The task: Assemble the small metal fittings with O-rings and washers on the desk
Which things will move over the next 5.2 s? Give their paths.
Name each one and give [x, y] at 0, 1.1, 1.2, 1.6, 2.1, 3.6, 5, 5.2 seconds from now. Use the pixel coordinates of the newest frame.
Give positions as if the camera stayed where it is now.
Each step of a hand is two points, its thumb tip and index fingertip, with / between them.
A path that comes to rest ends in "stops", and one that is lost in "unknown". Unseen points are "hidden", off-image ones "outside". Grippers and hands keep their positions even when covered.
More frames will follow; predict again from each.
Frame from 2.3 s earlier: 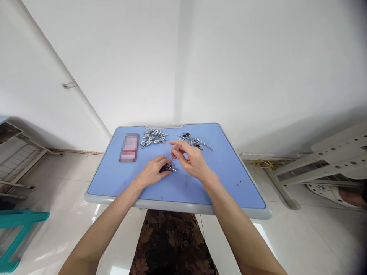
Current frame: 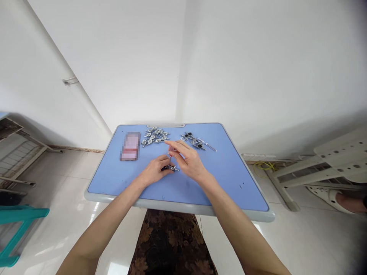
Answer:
small red-handled screwdriver: [170, 156] [172, 156] [173, 156] [179, 154] [178, 156] [176, 154] stops
right hand: [173, 151]/[164, 143] [175, 151]/[166, 141] [176, 151]/[168, 141] [183, 145]/[178, 138] [180, 148]/[174, 142] [178, 146]/[170, 138] [176, 143]/[170, 135] [174, 141]/[171, 132]

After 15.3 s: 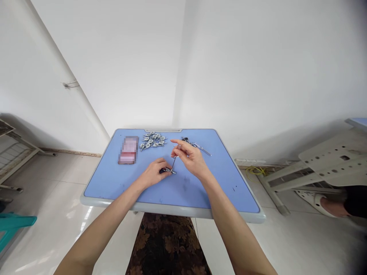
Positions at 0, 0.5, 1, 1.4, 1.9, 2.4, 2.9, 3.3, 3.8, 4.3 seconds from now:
right hand: [176, 149]/[170, 142] [174, 150]/[170, 144] [173, 149]/[172, 148] [174, 148]/[175, 146] [179, 143]/[181, 144] [180, 143]/[181, 142] [180, 143]/[181, 142] [181, 143]/[181, 142] [183, 142]/[184, 140] [179, 146]/[178, 143]

